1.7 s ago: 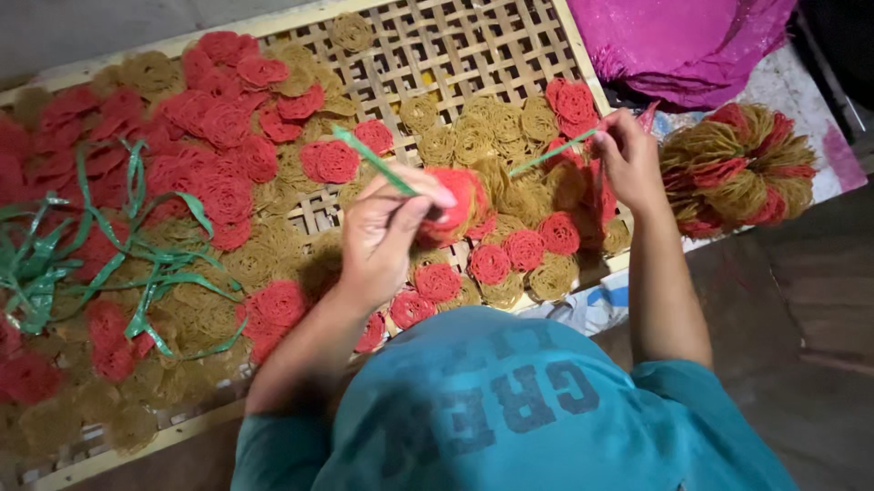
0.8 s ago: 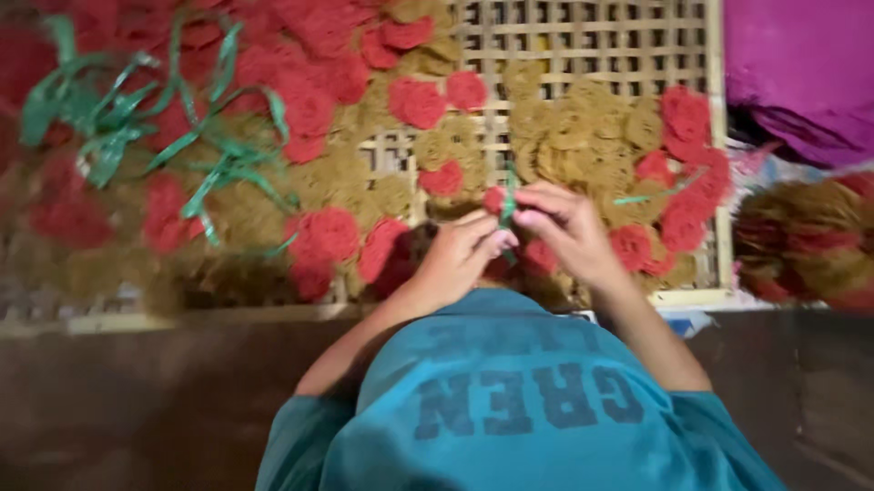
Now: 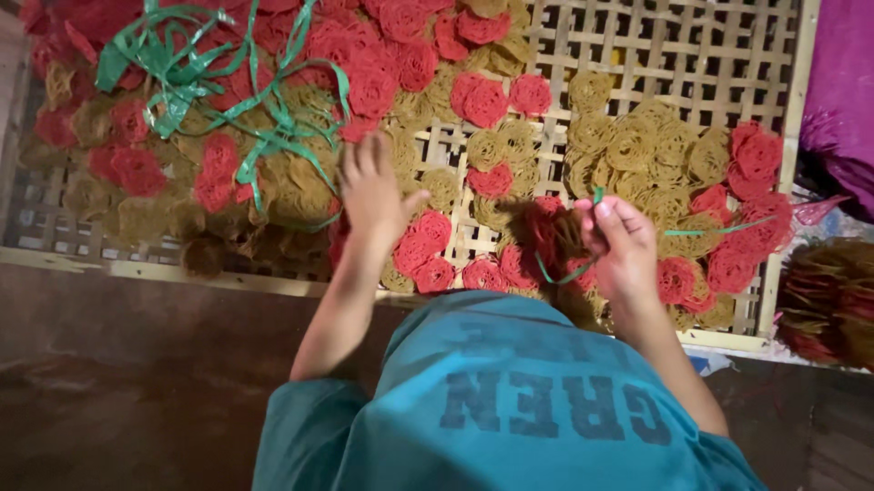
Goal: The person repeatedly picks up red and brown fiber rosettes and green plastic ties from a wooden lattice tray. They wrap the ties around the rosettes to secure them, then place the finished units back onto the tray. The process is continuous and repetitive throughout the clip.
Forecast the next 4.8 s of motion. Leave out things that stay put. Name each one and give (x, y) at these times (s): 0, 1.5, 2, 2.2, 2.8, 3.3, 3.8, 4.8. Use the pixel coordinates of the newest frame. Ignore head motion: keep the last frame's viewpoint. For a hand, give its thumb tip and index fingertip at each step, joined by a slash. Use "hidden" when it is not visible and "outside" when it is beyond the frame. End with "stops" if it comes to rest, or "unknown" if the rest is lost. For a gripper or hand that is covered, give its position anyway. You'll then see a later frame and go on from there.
green plastic tie strung with red and brown rosettes: (563, 243) (617, 242) (572, 250) (589, 244) (619, 242) (617, 237) (621, 239) (631, 237)
brown fiber rosette: hidden (510, 208) (543, 236) (547, 277) hidden hidden hidden hidden
brown fiber rosette: hidden hidden hidden hidden (451, 166) (500, 196) (509, 191) (536, 224)
left hand: (420, 192)/(379, 138) (493, 195)/(511, 182) (516, 232)/(531, 220) (531, 237)/(548, 219) (432, 170)/(426, 168) (486, 199)/(477, 194) (491, 194)/(481, 185) (511, 208)/(516, 204)
right hand: (604, 207)/(584, 207) (525, 227)/(520, 207) (563, 223)/(558, 205) (573, 247)/(552, 215) (526, 215)/(528, 202) (511, 210)/(518, 203) (524, 214)/(527, 202) (557, 236)/(547, 215)

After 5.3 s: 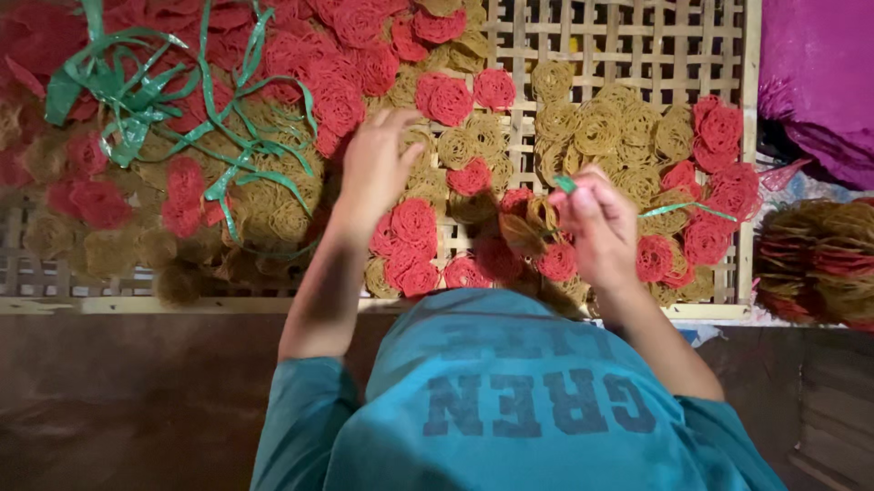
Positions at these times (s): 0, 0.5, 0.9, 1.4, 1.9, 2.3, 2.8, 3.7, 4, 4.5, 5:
green plastic tie strung with red and brown rosettes: (560, 225) (605, 226) (605, 222) (607, 223) (608, 221) (575, 224) (567, 220) (614, 211) (613, 213) stops
brown fiber rosette: (414, 147) (439, 153) (479, 176) (492, 187) (497, 198) (477, 221) hidden hidden hidden hidden hidden
brown fiber rosette: hidden hidden hidden hidden (462, 143) (462, 143) (478, 162) (502, 191) (505, 190) (506, 192) (512, 207)
left hand: (428, 142)/(420, 113) (436, 171)/(411, 112) (468, 204)/(463, 151) (484, 217)/(485, 162) (480, 200)/(505, 176) (493, 201)/(499, 191) (450, 156)/(475, 127) (474, 187)/(481, 172) (478, 193)/(483, 178) (482, 195)/(484, 180) (486, 207)/(496, 189)
right hand: (578, 191)/(554, 205) (514, 206)/(517, 198) (510, 199)/(515, 188) (512, 195)/(518, 185) (510, 193)/(533, 174) (553, 217)/(536, 209) (571, 193)/(556, 191) (522, 203)/(528, 192) (514, 207)/(525, 199) (510, 212)/(518, 198) (514, 216)/(518, 203)

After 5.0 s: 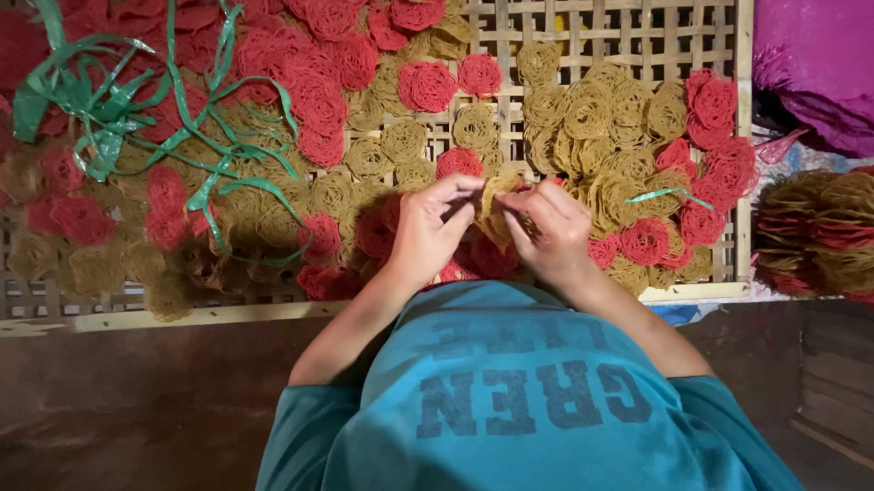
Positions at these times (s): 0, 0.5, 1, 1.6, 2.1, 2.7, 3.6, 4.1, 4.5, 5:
green plastic tie strung with red and brown rosettes: (601, 207) (568, 209) (583, 198) (546, 197) (562, 168) (575, 203) (618, 215) (617, 207) stops
brown fiber rosette: (500, 202) (483, 206) (470, 216) (447, 225) hidden hidden hidden hidden hidden hidden
brown fiber rosette: (475, 127) (475, 127) (475, 127) (475, 127) (475, 127) (475, 127) (476, 124) (488, 159) (500, 155) (501, 157)
left hand: (474, 203)/(484, 184) (459, 193)/(464, 195) (446, 210)/(452, 204) (424, 216)/(437, 216) (411, 141)/(430, 150) (469, 197)/(474, 210) (478, 127)/(474, 114) (467, 160)/(479, 138) (479, 170)/(486, 134) (477, 168)/(485, 132)
right hand: (504, 210)/(506, 198) (546, 200)/(526, 169) (456, 238)/(455, 197) (613, 186)/(594, 140) (677, 187)/(671, 201) (681, 189)/(681, 189) (537, 181)/(530, 172) (512, 177)/(517, 175) (507, 176)/(518, 179) (502, 179)/(519, 183)

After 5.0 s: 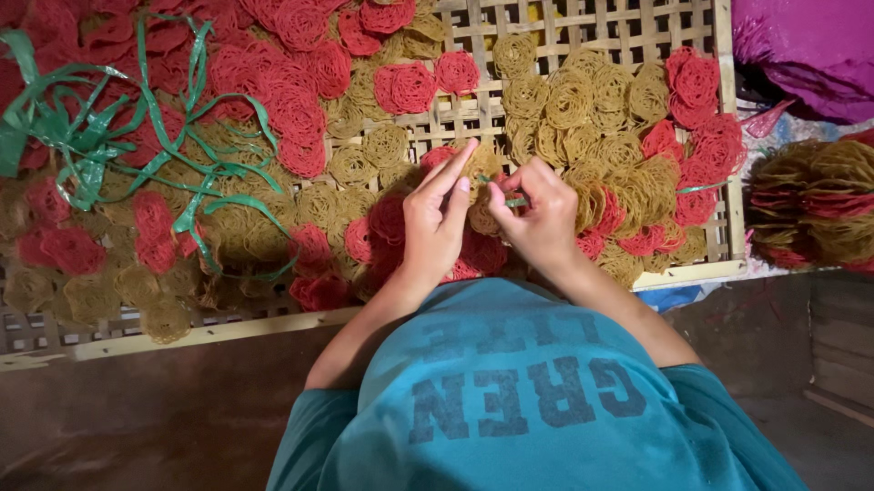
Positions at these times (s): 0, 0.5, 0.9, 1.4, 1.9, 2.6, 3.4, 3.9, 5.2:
green plastic tie strung with red and brown rosettes: (608, 205) (606, 205) (609, 202) (622, 199) (635, 203) (613, 217) (616, 213) (620, 205) (615, 214)
brown fiber rosette: (482, 169) (488, 167) (496, 191) (501, 206) hidden hidden hidden hidden hidden
brown fiber rosette: hidden hidden hidden hidden hidden (495, 152) (491, 210) (497, 211) hidden
brown fiber rosette: hidden hidden hidden hidden hidden hidden (514, 117) hidden (484, 162)
left hand: (465, 179)/(469, 142) (472, 182)/(477, 145) (474, 190)/(486, 178) (495, 179)/(501, 152) (589, 129)/(601, 77) (474, 156)/(481, 144) (469, 181)/(473, 173) (527, 128)/(538, 82) (470, 170)/(485, 137)
right hand: (491, 187)/(509, 190) (486, 187)/(502, 188) (497, 190)/(514, 170) (531, 211)/(518, 184) (590, 172)/(587, 167) (512, 171)/(518, 163) (516, 215)/(508, 199) (585, 167)/(561, 173) (510, 177)/(516, 182)

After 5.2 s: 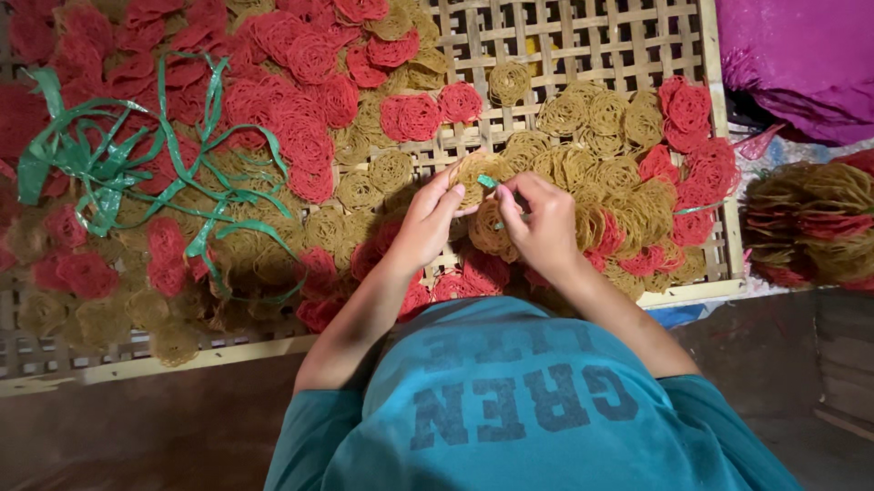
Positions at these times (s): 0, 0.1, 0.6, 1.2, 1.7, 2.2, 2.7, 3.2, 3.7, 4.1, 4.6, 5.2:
brown fiber rosette: (477, 176) (479, 178) (464, 181) (446, 181) (461, 188) (456, 202) (459, 201) (460, 207) (464, 204) (469, 203) (472, 205) (481, 211)
left hand: (463, 183)/(477, 151) (462, 187)/(478, 152) (470, 194)/(471, 164) (457, 187)/(455, 164) (454, 198)/(454, 156) (477, 212)/(477, 192) (471, 209)/(468, 206) (472, 210)/(473, 206) (466, 217)/(446, 159) (463, 215)/(451, 163) (455, 217)/(460, 164) (468, 211)/(469, 203)
right hand: (502, 190)/(507, 195) (504, 188)/(506, 197) (493, 196)/(486, 206) (488, 189)/(488, 176) (493, 202)/(491, 195) (492, 209)/(490, 204) (486, 211)/(490, 197) (486, 212)/(486, 203) (484, 211)/(488, 203) (480, 212)/(489, 206) (479, 208)/(485, 199) (488, 210)/(493, 191)

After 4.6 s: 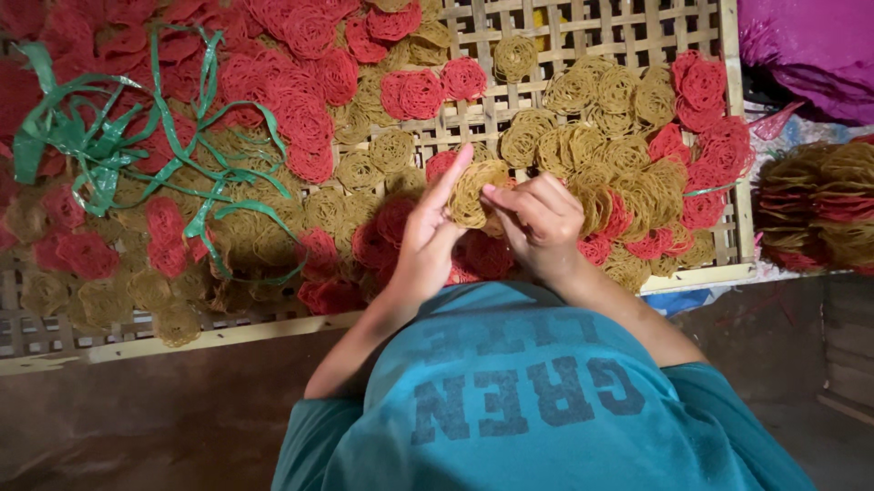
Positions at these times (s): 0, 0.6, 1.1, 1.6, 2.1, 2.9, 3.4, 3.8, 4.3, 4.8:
brown fiber rosette: (478, 194) (487, 200) (503, 226) (495, 212) (491, 208) hidden hidden hidden hidden hidden
red fiber rosette: (419, 93) (419, 93) (419, 93) (419, 93) (419, 93) (467, 150) (473, 168) (480, 173) stops
left hand: (460, 207)/(467, 151) (474, 200)/(475, 192) (506, 208)/(502, 200) (456, 194)/(448, 144) (434, 153)/(438, 137) (464, 176)/(464, 145) (471, 188)/(476, 149) (475, 191)/(484, 150) (475, 196)/(477, 150) (479, 196)/(486, 154)
right hand: (486, 197)/(492, 188) (494, 200)/(500, 179) (539, 222)/(520, 203) (552, 179)/(545, 168) (519, 188)/(516, 183) (503, 174)/(499, 163) (500, 181)/(498, 168) (500, 185)/(501, 171) (500, 189)/(499, 181) (501, 184)/(506, 170)

